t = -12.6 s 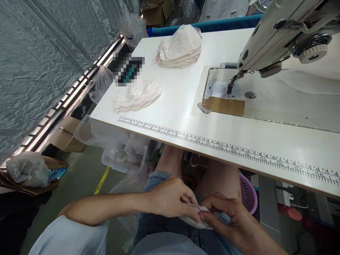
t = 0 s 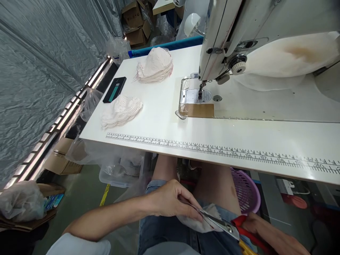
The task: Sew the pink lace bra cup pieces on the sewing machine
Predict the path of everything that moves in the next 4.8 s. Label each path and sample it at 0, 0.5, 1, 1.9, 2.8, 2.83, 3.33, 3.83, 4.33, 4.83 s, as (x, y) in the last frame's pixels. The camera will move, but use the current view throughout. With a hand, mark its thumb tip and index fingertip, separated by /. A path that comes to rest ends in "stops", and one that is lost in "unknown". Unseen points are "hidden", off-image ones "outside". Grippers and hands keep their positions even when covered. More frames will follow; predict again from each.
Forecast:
sewn pink lace bra cup: (200, 220) (198, 210) (191, 204) (185, 203) (178, 198) stops
left hand: (206, 221)/(206, 213) (203, 214)/(202, 203) (196, 211)/(198, 204) (183, 207)/(186, 200) (167, 200)/(175, 198) (167, 200)/(174, 198) (164, 195)/(173, 196) (169, 199)/(176, 196) (170, 204)/(176, 198) (170, 200)/(176, 196)

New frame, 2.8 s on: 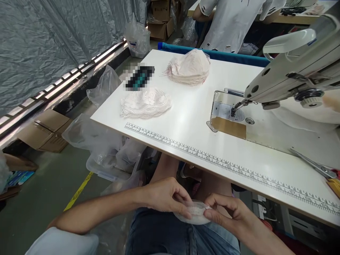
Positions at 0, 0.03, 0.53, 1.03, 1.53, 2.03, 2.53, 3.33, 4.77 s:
sewn pink lace bra cup: (194, 212) (194, 213) (192, 211) (192, 212) (193, 213) (191, 214) (193, 141) (194, 60) (193, 63)
left hand: (196, 218)/(196, 214) (195, 218)/(196, 214) (186, 209)/(192, 211) (197, 216)/(195, 211) (197, 223)/(196, 214) (197, 218)/(195, 212) unknown
right hand: (202, 209)/(207, 219) (202, 209)/(207, 218) (198, 205)/(205, 216) (198, 207)/(203, 215) (196, 212)/(199, 216) (194, 211)/(197, 217) unknown

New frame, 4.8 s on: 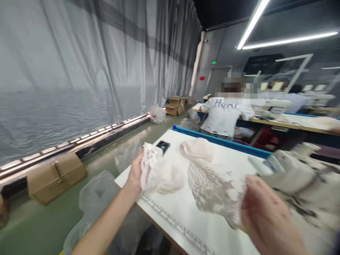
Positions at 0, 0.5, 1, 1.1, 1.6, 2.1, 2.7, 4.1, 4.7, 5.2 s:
pink lace piece: (154, 168) (223, 237) (229, 251) (232, 243) (222, 226) stops
left hand: (149, 150)/(153, 154) (235, 247)/(234, 246) outside outside outside unknown

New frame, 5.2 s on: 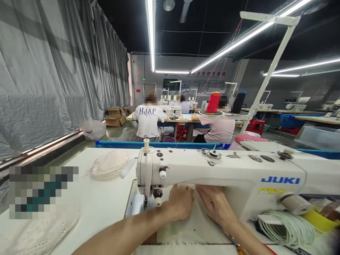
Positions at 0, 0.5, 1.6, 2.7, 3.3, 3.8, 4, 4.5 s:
pink lace piece: (112, 250) (112, 250) (112, 250) outside outside outside outside outside
sheer mesh lining piece: (189, 209) (215, 245) hidden outside outside outside outside outside
left hand: (192, 203)/(196, 193) (215, 221)/(226, 230) unknown
right hand: (199, 189)/(197, 191) (227, 210)/(229, 232) unknown

